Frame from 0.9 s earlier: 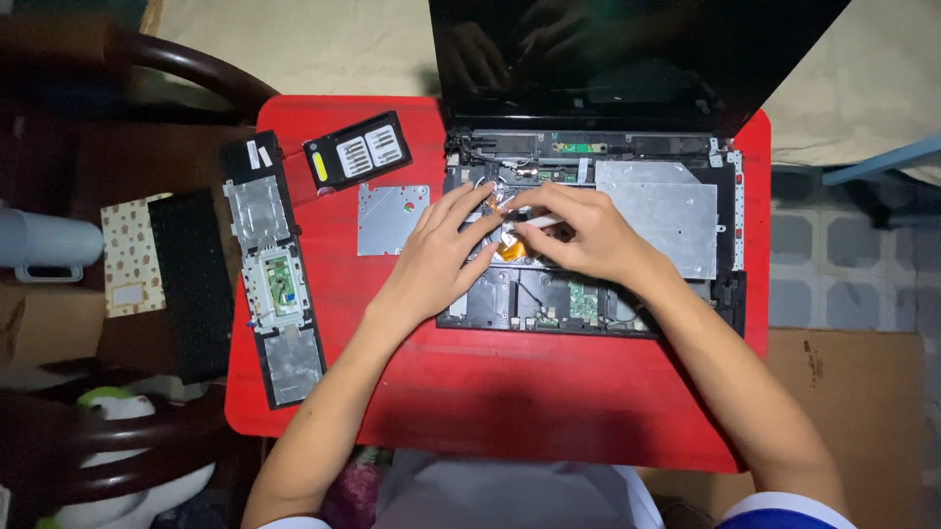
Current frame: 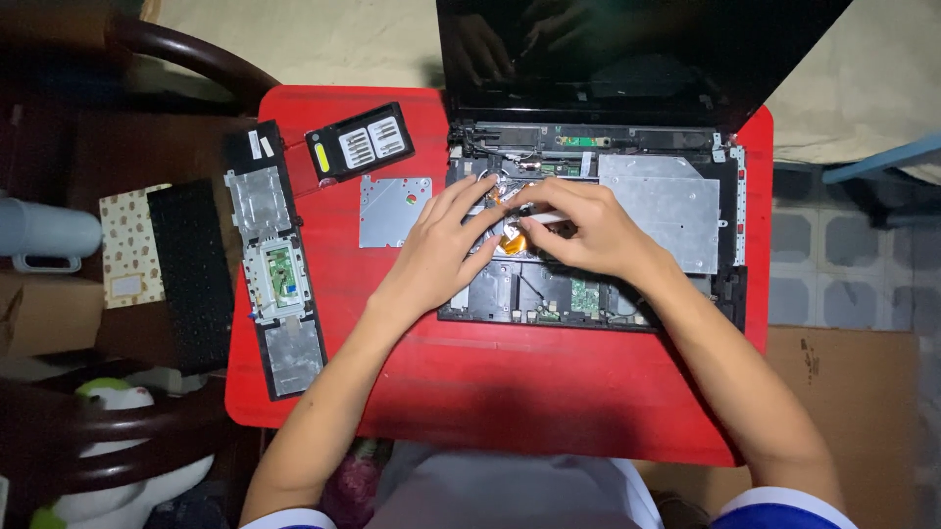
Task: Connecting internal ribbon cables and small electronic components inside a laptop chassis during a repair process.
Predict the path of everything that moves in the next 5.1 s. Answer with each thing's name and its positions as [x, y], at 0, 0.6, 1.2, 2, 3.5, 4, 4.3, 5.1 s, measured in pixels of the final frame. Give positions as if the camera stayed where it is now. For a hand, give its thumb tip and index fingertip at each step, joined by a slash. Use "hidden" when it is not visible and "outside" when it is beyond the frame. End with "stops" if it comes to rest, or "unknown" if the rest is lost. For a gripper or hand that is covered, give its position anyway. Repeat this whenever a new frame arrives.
small white-silver screwdriver: [544, 217] [546, 213] [547, 218] [556, 212] [609, 246] [606, 252] [600, 256] [596, 262]
left hand: [498, 237]/[506, 211] [496, 237]/[507, 209] [497, 237]/[506, 209] [496, 240]/[506, 211] [500, 237]/[505, 189] [508, 246]/[512, 199] [524, 262]/[535, 227] [529, 270]/[543, 235]
right hand: [519, 218]/[505, 203] [520, 213]/[508, 197] [520, 220]/[508, 203] [526, 205]/[510, 192] [583, 241]/[578, 220] [582, 246]/[573, 228] [574, 247]/[566, 235] [569, 255]/[563, 241]

